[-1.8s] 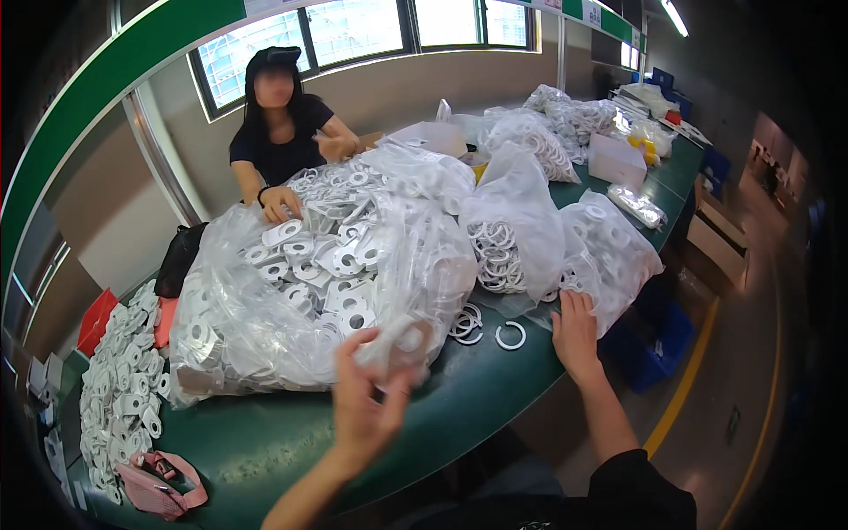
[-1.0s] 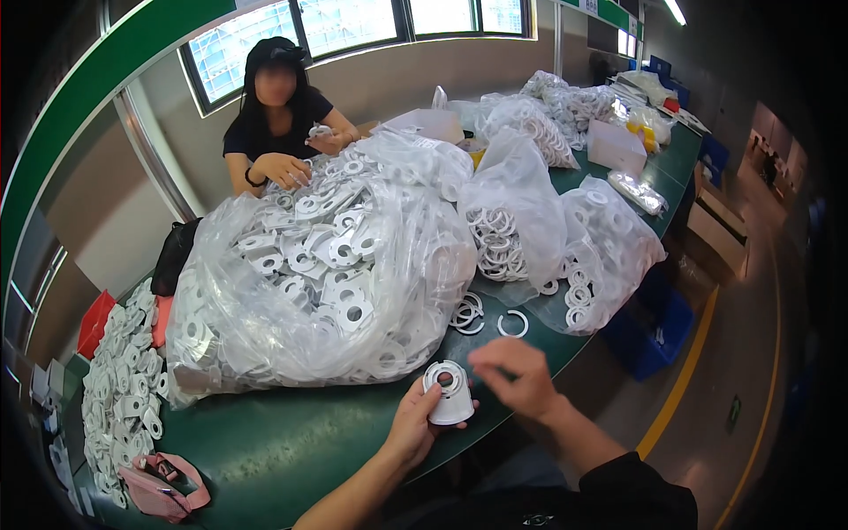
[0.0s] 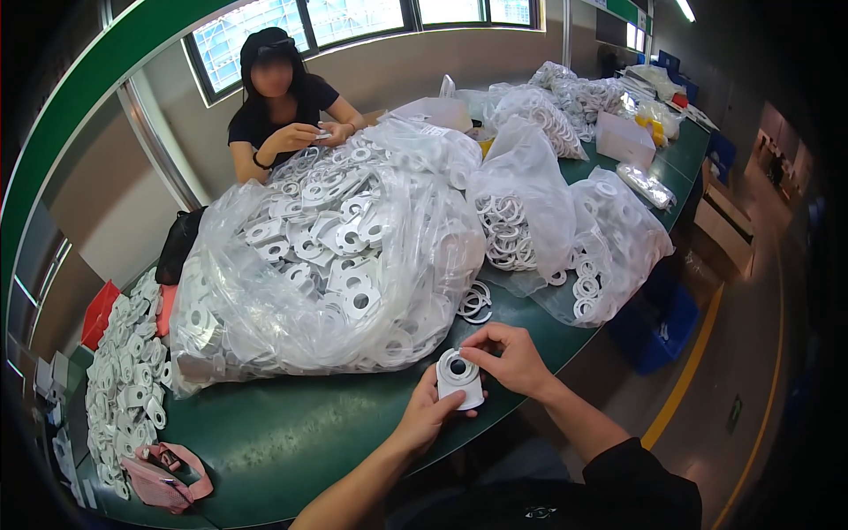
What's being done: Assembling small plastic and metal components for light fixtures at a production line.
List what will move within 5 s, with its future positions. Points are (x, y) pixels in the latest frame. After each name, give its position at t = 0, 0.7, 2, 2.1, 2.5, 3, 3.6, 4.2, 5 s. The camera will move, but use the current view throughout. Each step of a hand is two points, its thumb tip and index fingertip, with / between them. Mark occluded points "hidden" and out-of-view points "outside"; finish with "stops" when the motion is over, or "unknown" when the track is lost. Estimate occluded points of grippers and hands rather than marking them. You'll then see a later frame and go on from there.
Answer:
white round insert ring: (458, 367) (466, 383) (457, 386) (457, 388) (447, 388) hidden hidden hidden hidden
white C-shaped clip ring: (458, 364) (464, 381) hidden hidden hidden hidden hidden hidden hidden
left hand: (466, 393)/(461, 360) (469, 397)/(470, 376) (443, 376)/(452, 392) (445, 378)/(449, 392) (445, 373)/(446, 382) (467, 388)/(452, 366) (436, 391)/(430, 369) (101, 357)/(93, 366) (313, 280)/(306, 276)
right hand: (467, 353)/(467, 347) (465, 364)/(459, 360) (461, 367)/(457, 366) (460, 370)/(456, 369) (458, 370)/(458, 368) (453, 362)/(470, 364) (479, 344)/(474, 360) (461, 357)/(458, 364) (511, 330)/(511, 325)

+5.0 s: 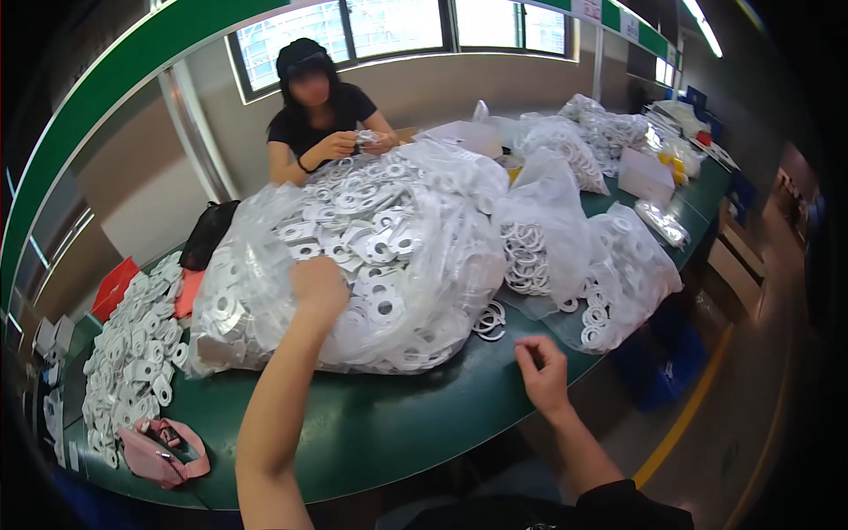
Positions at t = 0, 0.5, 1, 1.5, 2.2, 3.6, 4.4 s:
white plastic plate with hole: hidden (403, 331) (456, 402) (449, 392) (452, 389) (456, 417) (462, 402)
white round insert ring: (568, 303) (551, 327) (457, 387) (450, 377) (453, 377) (459, 405) (456, 400)
white C-shaped clip ring: hidden hidden (484, 318) (508, 329) (454, 375) (460, 404) hidden
left hand: (336, 284)/(330, 279) (394, 322)/(411, 313) (454, 391)/(466, 384) (451, 393)/(459, 375) (461, 406)/(459, 372) (450, 395)/(449, 402) (446, 391)/(451, 401)
right hand: (520, 350)/(521, 346) (549, 338)/(557, 329) (482, 361)/(481, 356) (510, 346)/(512, 337) (474, 369)/(469, 367) (462, 387)/(463, 388) (465, 386)/(460, 381)

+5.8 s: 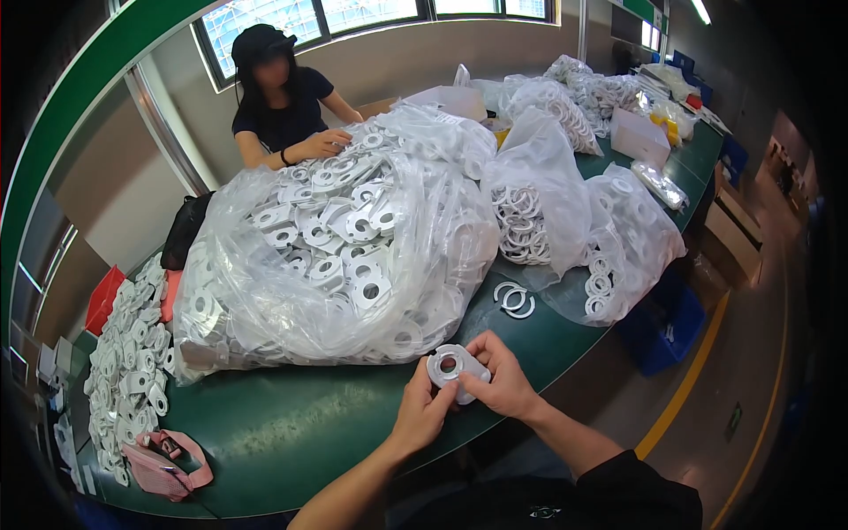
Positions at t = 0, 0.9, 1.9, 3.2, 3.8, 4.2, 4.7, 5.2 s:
white plastic plate with hole: (457, 371) (473, 379) hidden hidden hidden hidden hidden hidden
white round insert ring: hidden hidden hidden (574, 287) (459, 376) (455, 367) (459, 365) (458, 358)
white C-shaped clip ring: (509, 294) (509, 294) (509, 294) (509, 294) (509, 294) (512, 302) (531, 291) (459, 356)
white C-shaped clip ring: (519, 303) (519, 303) (519, 303) (519, 303) (519, 303) (517, 308) (520, 321) (520, 321)
left hand: (457, 383)/(454, 363) (477, 393)/(466, 357) (211, 271)/(206, 256) (463, 378)/(469, 352) (460, 378)/(470, 363) (457, 367)/(468, 364) (463, 378)/(470, 363) (468, 388)/(464, 354)
right hand: (460, 378)/(466, 357) (479, 355)/(480, 355) (479, 361)/(478, 369) (569, 299)/(578, 289) (477, 353)/(479, 339) (513, 308)/(519, 303) (534, 273)/(533, 266) (475, 347)/(468, 342)

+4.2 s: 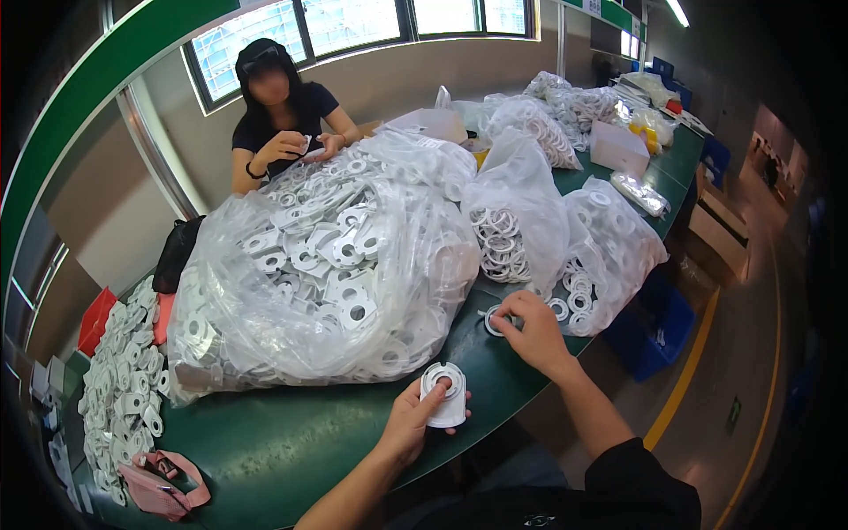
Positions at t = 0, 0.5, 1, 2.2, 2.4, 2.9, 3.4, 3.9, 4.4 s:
white plastic plate with hole: (444, 395) (447, 394) (446, 386) (461, 418) (457, 414) (450, 392) (453, 401) (452, 379) (457, 381)
white round insert ring: (443, 383) (447, 380) (445, 374) (462, 407) (458, 403) (444, 391) (441, 399) (448, 370) hidden
white C-shaped clip ring: (496, 318) (515, 306) (447, 372) (463, 406) (459, 401) hidden hidden hidden hidden
left hand: (445, 383)/(455, 380) (450, 392)/(457, 378) (456, 402)/(451, 370) (447, 395)/(449, 399) (447, 392)/(451, 399) (427, 378)/(447, 388) (433, 386)/(433, 394) (455, 393)/(441, 368) (455, 390)/(443, 372)
right hand: (497, 323)/(503, 319) (516, 288)/(516, 281) (462, 362)/(454, 358) (458, 389)/(462, 389) (456, 383)/(456, 385) (451, 368)/(445, 370) (448, 388)/(445, 382) (440, 375)/(454, 367) (471, 357)/(459, 357)

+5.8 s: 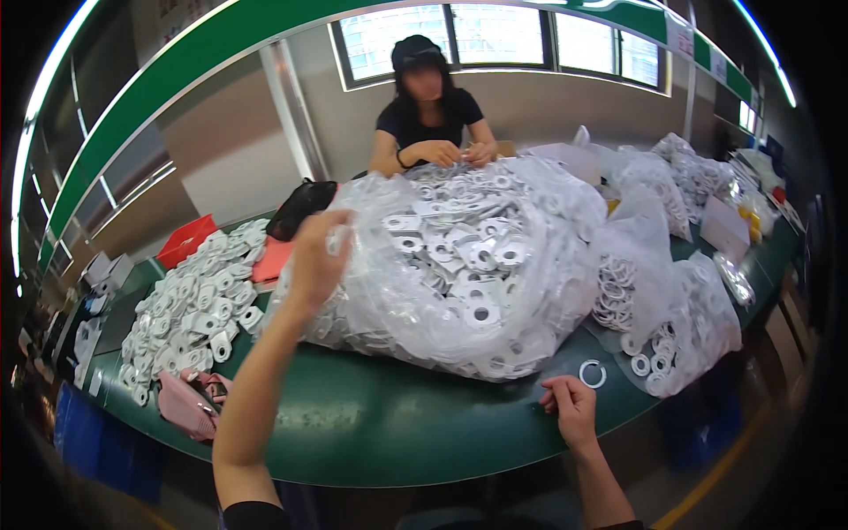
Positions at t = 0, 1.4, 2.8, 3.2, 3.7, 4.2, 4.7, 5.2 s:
white plastic plate with hole: hidden (527, 411) (530, 411) (528, 411) (528, 415) (528, 417) (523, 431) (538, 405)
white round insert ring: hidden (558, 392) (534, 402) (532, 402) (533, 405) (535, 409) (529, 423) (533, 399)
white C-shaped clip ring: (592, 374) (592, 374) (543, 394) (535, 396) (535, 401) (536, 406) (531, 421) hidden
left hand: (350, 238)/(348, 221) (528, 409)/(528, 394) (522, 424)/(539, 397) (524, 418)/(538, 399) (529, 416)/(538, 398) (533, 419)/(539, 401) (525, 413)/(516, 414) (527, 404)/(529, 402)
right hand: (558, 381)/(545, 387) (554, 416)/(568, 394) (562, 405)/(556, 393) (556, 416)/(550, 400) (559, 423)/(550, 410) (549, 397)/(542, 391) (534, 408)/(532, 406) (544, 387)/(535, 385)

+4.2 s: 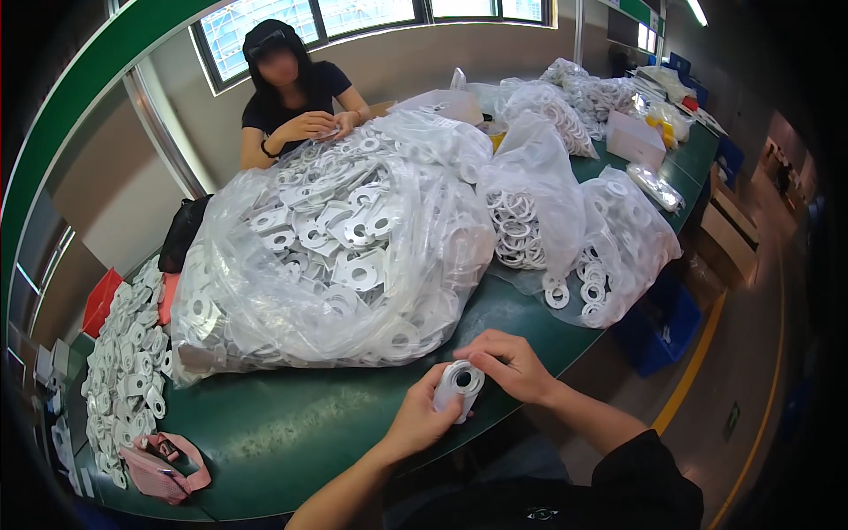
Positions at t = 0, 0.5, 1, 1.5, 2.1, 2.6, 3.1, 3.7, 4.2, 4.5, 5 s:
white plastic plate with hole: (458, 390) (460, 403) (467, 373) (471, 391) (466, 361) (466, 372) (77, 340) hidden hidden hidden hidden
white plastic plate with hole: hidden hidden hidden hidden hidden hidden hidden hidden (359, 216) (302, 265) (462, 396)
white round insert ring: (556, 295) (556, 295) (556, 295) (556, 295) (556, 295) (556, 295) (556, 295) (556, 295) (556, 295) (557, 299) (483, 357)
left hand: (465, 390)/(466, 368) (456, 385)/(447, 388) (453, 376)/(455, 373) (450, 377)/(443, 384) (463, 382)/(451, 364) (453, 388)/(447, 361) (82, 332)/(82, 350) (330, 246)/(321, 219) (359, 235)/(354, 225) (286, 264)/(280, 266) (449, 365)/(466, 362)
right hand: (474, 363)/(465, 359) (463, 377)/(462, 374) (466, 353)/(457, 352) (461, 373)/(458, 373) (455, 353)/(468, 348) (487, 354)/(474, 343) (483, 355)/(471, 353) (436, 502)/(422, 502) (498, 525)/(468, 517) (555, 313)/(558, 298) (503, 364)/(497, 354)

